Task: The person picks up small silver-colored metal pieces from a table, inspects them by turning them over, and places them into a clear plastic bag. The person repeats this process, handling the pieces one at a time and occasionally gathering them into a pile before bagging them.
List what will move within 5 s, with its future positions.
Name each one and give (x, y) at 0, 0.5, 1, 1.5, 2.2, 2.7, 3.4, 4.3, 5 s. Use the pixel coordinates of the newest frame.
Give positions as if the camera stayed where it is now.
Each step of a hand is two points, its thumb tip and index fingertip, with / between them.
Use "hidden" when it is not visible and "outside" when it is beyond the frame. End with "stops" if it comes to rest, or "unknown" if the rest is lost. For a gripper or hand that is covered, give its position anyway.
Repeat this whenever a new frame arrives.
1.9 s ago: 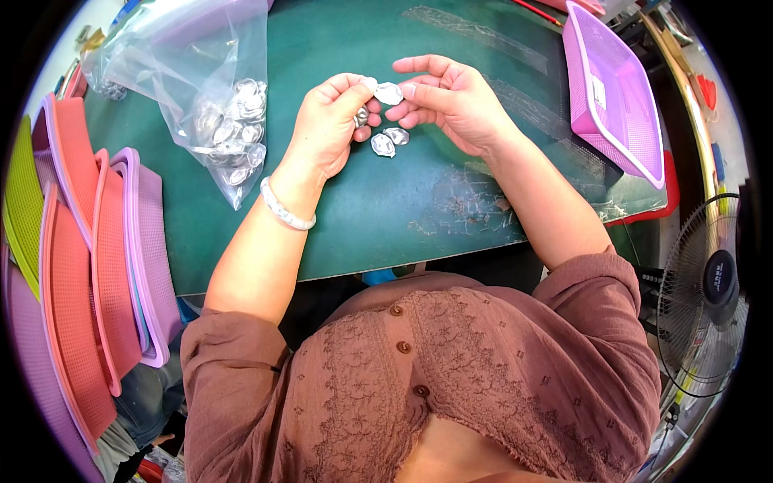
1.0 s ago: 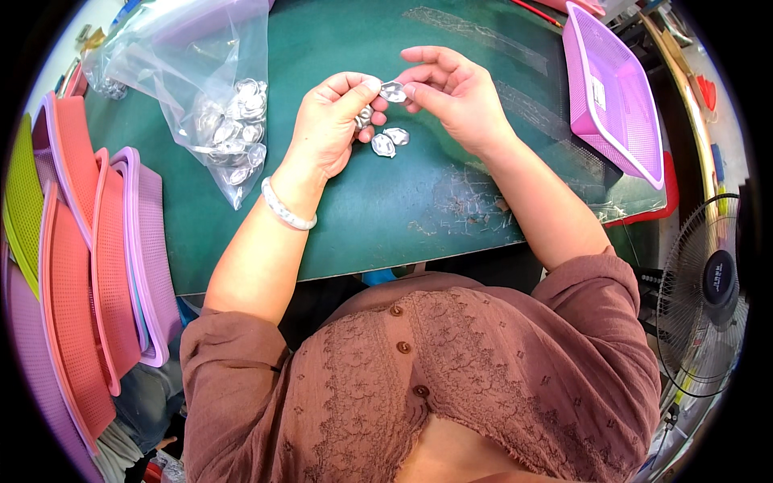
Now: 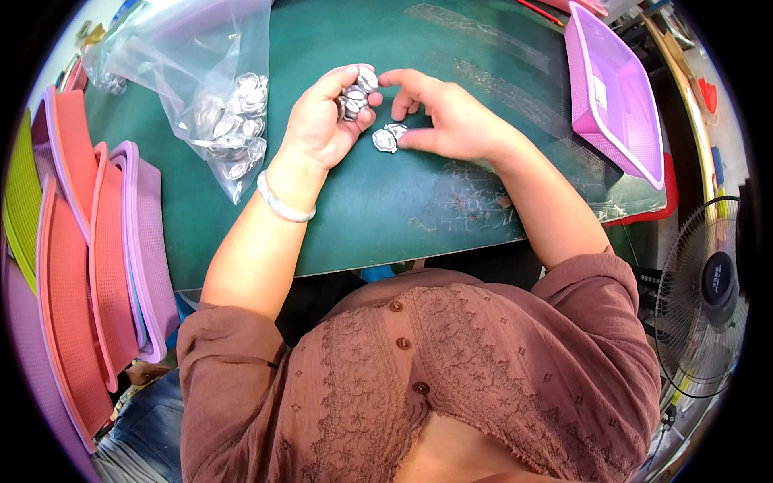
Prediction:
handful of silver metal pieces: (353, 101) (349, 100) (337, 96) (370, 120) (363, 115) (363, 112) (366, 108) (353, 103) (363, 108)
small silver metal piece: (384, 141) (384, 141) (395, 148) (403, 88) (396, 86) (395, 84) (393, 82) hidden hidden
small silver metal piece: (396, 130) (397, 123) (398, 124) (400, 124) (400, 124) (400, 124) (400, 124) (415, 231) (394, 84)
left hand: (349, 69)/(366, 72) (340, 64)/(351, 71) (336, 75)/(341, 62) (385, 86)/(389, 90) (375, 80)/(378, 84) (380, 88)/(380, 77) (376, 83)/(379, 72) (363, 75)/(368, 67) (374, 76)/(379, 83)
right hand: (405, 128)/(385, 81) (409, 127)/(384, 86) (401, 132)/(373, 99) (415, 79)/(412, 54) (416, 78)/(409, 58) (414, 83)/(410, 50) (412, 89)/(407, 41) (430, 231)/(413, 200) (406, 81)/(404, 52)

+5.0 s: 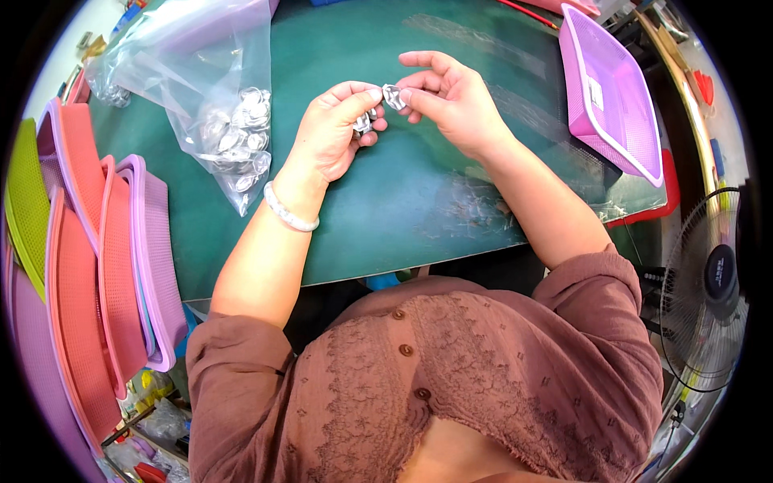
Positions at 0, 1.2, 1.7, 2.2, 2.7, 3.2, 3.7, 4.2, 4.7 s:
handful of silver metal pieces: (364, 121) (368, 129) (373, 134) (375, 135) (378, 139) (378, 140) (378, 139) (364, 125) (363, 125)
small silver metal piece: (393, 97) (394, 106) (399, 110) (401, 114) (403, 119) (404, 120) (403, 121) (390, 105) (389, 104)
left hand: (373, 89)/(378, 95) (378, 92)/(383, 99) (387, 99)/(391, 103) (391, 101)/(395, 105) (393, 107)/(397, 110) (393, 108)/(396, 111) (393, 107)/(397, 112) (374, 92)/(378, 98) (371, 92)/(376, 98)
right hand: (404, 93)/(401, 65) (407, 102)/(397, 77) (406, 103)/(396, 81) (405, 103)/(393, 85) stops

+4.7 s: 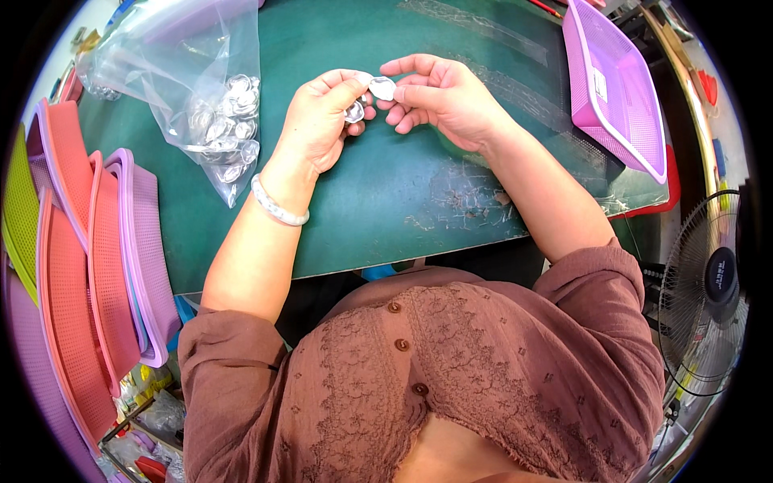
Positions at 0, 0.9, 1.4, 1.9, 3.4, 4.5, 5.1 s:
handful of silver metal pieces: (355, 111) (355, 112) (346, 101) (338, 89) (357, 109) (342, 93) (350, 97)
left hand: (363, 76)/(369, 82) (366, 77)/(373, 77) (367, 78)/(374, 75) (370, 77)/(375, 71) (361, 76)/(378, 64) (377, 82)/(377, 81) (376, 86)/(378, 84)
right hand: (397, 88)/(383, 74) (398, 84)/(388, 71) (395, 82)/(386, 70) (396, 82)/(383, 67) (397, 91)/(393, 41) (396, 79)/(390, 71) (401, 81)/(391, 74)

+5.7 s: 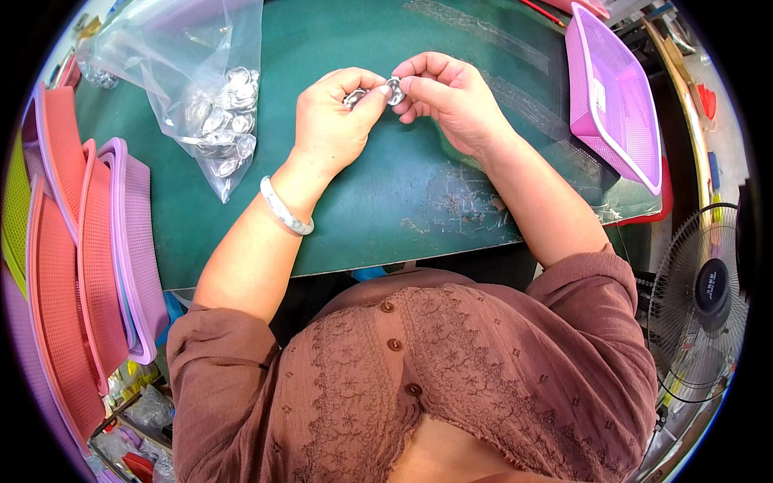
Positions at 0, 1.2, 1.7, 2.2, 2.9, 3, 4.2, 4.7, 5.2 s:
small silver metal piece: (394, 91) (394, 95) (393, 94) (389, 90) (388, 87) (388, 87) (385, 86) (387, 86) (400, 68)
right hand: (406, 82)/(396, 78) (406, 85)/(394, 77) (404, 86)/(393, 77) (403, 93)/(390, 74) (401, 89)/(391, 67) (401, 88)/(391, 67) (394, 96)/(390, 64) (394, 96)/(389, 65) (406, 75)/(404, 63)

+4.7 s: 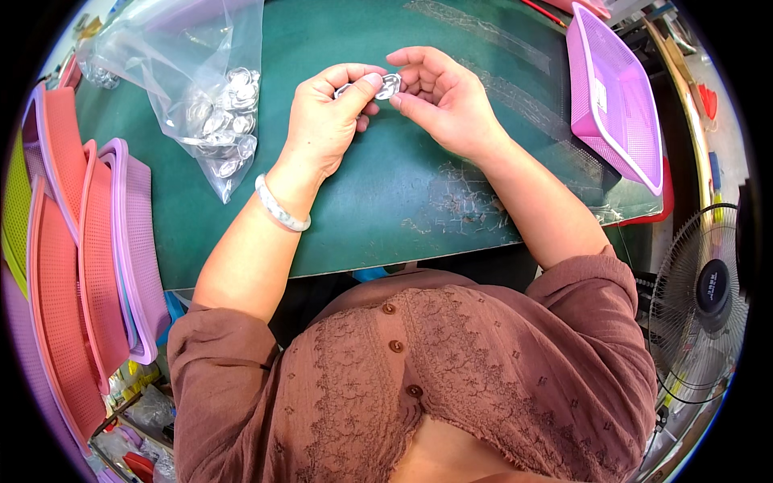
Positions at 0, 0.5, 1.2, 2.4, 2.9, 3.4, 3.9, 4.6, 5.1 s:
clear plastic bag: (203, 82) (203, 82) (203, 82) (234, 77) (274, 56) (270, 61) outside outside (200, 135)
handful of silver metal pieces: (344, 91) (361, 105) (370, 99) (364, 119) (364, 119) (344, 111) (325, 105) (328, 134) (334, 123)
pile of silver metal pieces: (226, 118) (226, 118) (226, 118) (227, 109) (239, 96) (257, 67) (359, 22) (330, 34) (330, 34)
small silver metal piece: (388, 86) (401, 68) hidden hidden hidden hidden hidden hidden hidden
left hand: (378, 78)/(385, 76) (363, 72)/(368, 66) (373, 73)/(381, 73) (307, 155)/(300, 150) (229, 119)/(229, 131) (176, 58)/(184, 50) outside unknown
right hand: (395, 96)/(390, 65) (407, 75)/(405, 63) outside (264, 4)/outside (371, 7)/outside (335, 160)/(322, 121) (327, 149)/(320, 120) (328, 147)/(325, 130) (342, 129)/(343, 119)

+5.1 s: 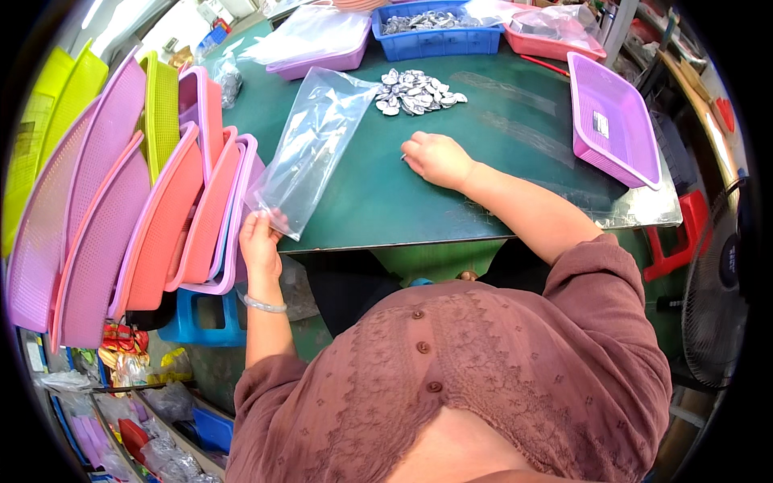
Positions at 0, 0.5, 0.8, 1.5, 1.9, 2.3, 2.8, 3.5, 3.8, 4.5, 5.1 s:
clear plastic bag: (312, 151) (317, 162) (318, 162) (315, 154) (324, 158) (319, 154) (322, 152) (328, 153) (328, 156) (317, 155) (332, 157)
handful of silver metal pieces: (405, 157) (369, 156) (349, 157) (303, 159) (303, 159) (305, 158) (307, 159) (303, 160) (302, 159) (304, 155) (305, 153)
small silver metal piece: hidden (451, 167) (451, 167) (446, 140) (443, 121) (369, 137) (369, 137) (369, 137) hidden hidden hidden
left hand: (261, 212)/(270, 211) (273, 224)/(280, 232) (272, 226)/(279, 233) (268, 209)/(266, 208) (277, 220)/(259, 205) (274, 217)/(266, 205) (269, 215)/(266, 207) (303, 228)/(274, 209) (315, 232)/(286, 207) (309, 221)/(286, 197) (308, 215)/(290, 190)
right hand: (410, 160)/(410, 154) (394, 84)/(399, 85) (323, 92)/(335, 93) (465, 190)/(448, 181) (445, 112)/(435, 101) (344, 95)/(338, 85) (361, 101)/(353, 97) (377, 89)/(371, 76) (352, 91)/(344, 82) (327, 104)/(316, 89) (361, 113)/(345, 94)

